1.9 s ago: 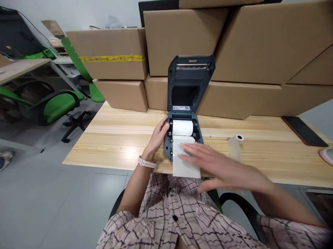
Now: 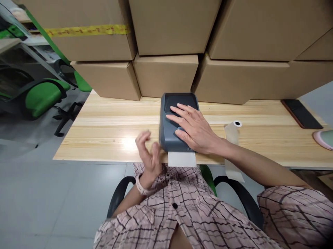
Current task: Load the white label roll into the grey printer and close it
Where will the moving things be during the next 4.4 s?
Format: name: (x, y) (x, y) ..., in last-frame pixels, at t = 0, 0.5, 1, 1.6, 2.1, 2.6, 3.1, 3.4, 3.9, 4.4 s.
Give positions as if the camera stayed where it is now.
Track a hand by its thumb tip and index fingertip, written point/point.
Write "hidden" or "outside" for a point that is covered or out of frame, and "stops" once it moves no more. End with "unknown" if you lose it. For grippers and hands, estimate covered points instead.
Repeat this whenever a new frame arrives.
grey label printer: (179, 122) (179, 123) (180, 121) (181, 123) (185, 114) (181, 99) stops
large white label roll: (182, 118) (182, 118) (182, 118) (182, 118) (182, 118) (182, 118) (177, 115) (186, 109) (218, 100) (210, 105)
left hand: (156, 141)/(154, 132) (177, 158)/(171, 170) (159, 143)/(157, 132) (162, 143)/(158, 124) (152, 120)/(157, 101) (167, 121)/(160, 99) (163, 122)/(167, 110) (164, 122)/(168, 107) stops
right hand: (174, 131)/(165, 117) (177, 136)/(170, 121) (184, 144)/(179, 133) (201, 148)/(201, 121) (210, 130)/(211, 90) (195, 41)/outside (173, 124)/(160, 99) (192, 122)/(167, 91) (217, 104)/(212, 81) (243, 119)/(239, 105)

